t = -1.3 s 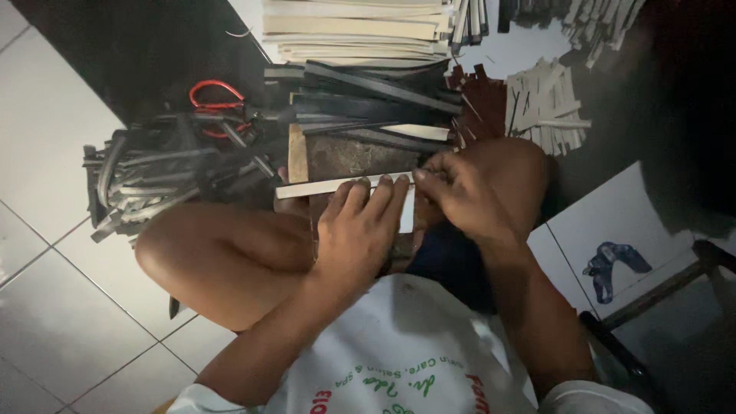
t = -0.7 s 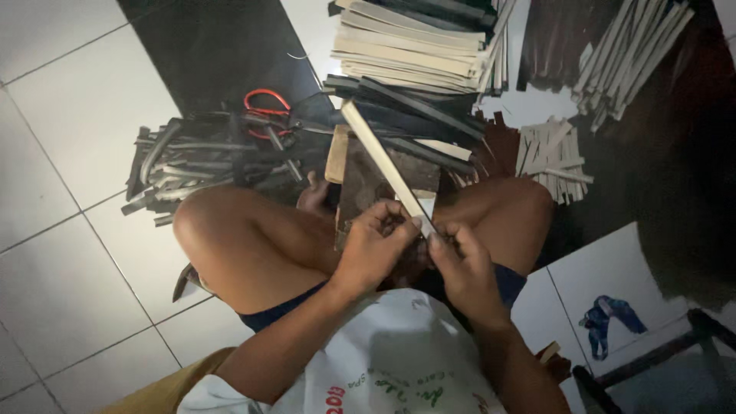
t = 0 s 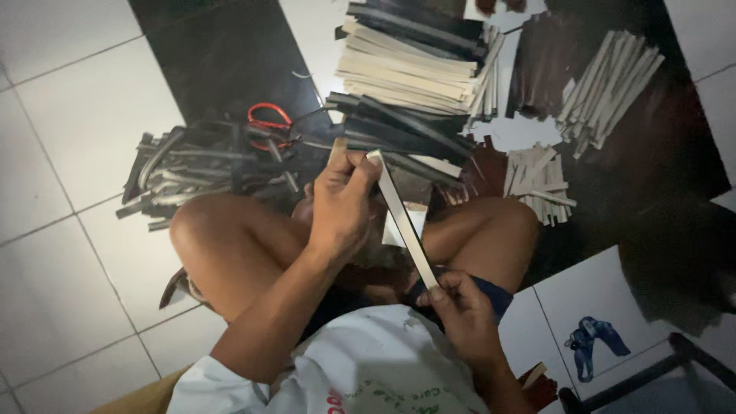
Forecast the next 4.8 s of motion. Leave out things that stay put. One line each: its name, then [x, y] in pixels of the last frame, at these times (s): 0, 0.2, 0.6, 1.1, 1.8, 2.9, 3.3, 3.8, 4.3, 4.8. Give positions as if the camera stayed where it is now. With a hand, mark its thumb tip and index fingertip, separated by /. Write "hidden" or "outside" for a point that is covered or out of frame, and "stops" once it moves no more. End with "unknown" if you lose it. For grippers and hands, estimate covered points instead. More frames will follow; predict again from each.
cream strip with black backing: [406, 224] [448, 177] [503, 46] hidden hidden hidden hidden hidden hidden hidden
black strip: hidden hidden hidden hidden hidden [371, 180] [371, 181] [369, 186] [355, 174] [350, 173]
cream strip: hidden hidden hidden hidden hidden hidden hidden [378, 93] [361, 182] [350, 178]
left hand: [376, 157]/[380, 169] [372, 156]/[385, 152] [357, 169]/[363, 166] [347, 162]/[351, 159] [345, 123]/[339, 104] [338, 174]/[326, 147] [338, 178]/[323, 157] [321, 173]/[320, 162] [318, 174]/[318, 164] [328, 169]/[319, 161]
right hand: [437, 288]/[432, 287] [477, 239]/[473, 235] [504, 84]/[506, 84] [422, 50]/[423, 29] [402, 106]/[400, 85] [364, 97]/[367, 85] [346, 0]/outside [377, 97]/[382, 90] [354, 176]/[361, 173] [346, 172]/[354, 169]

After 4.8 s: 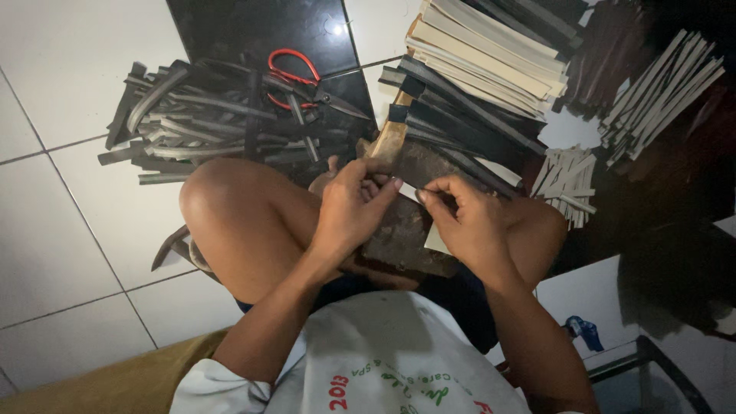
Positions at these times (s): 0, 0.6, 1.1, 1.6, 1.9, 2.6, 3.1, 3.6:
left hand: [398, 183]/[386, 169] [390, 192]/[401, 182] [390, 223]/[408, 193] [400, 228]/[415, 195] [404, 224]/[414, 193] [423, 232]/[440, 205] [419, 235]/[433, 204] [424, 231]/[437, 205]
right hand: [421, 193]/[427, 188] [434, 209]/[453, 207] [433, 209]/[453, 209] [426, 201]/[444, 188] [433, 207]/[453, 201] [458, 216]/[470, 214] [441, 207]/[451, 192] [462, 218]/[471, 214]

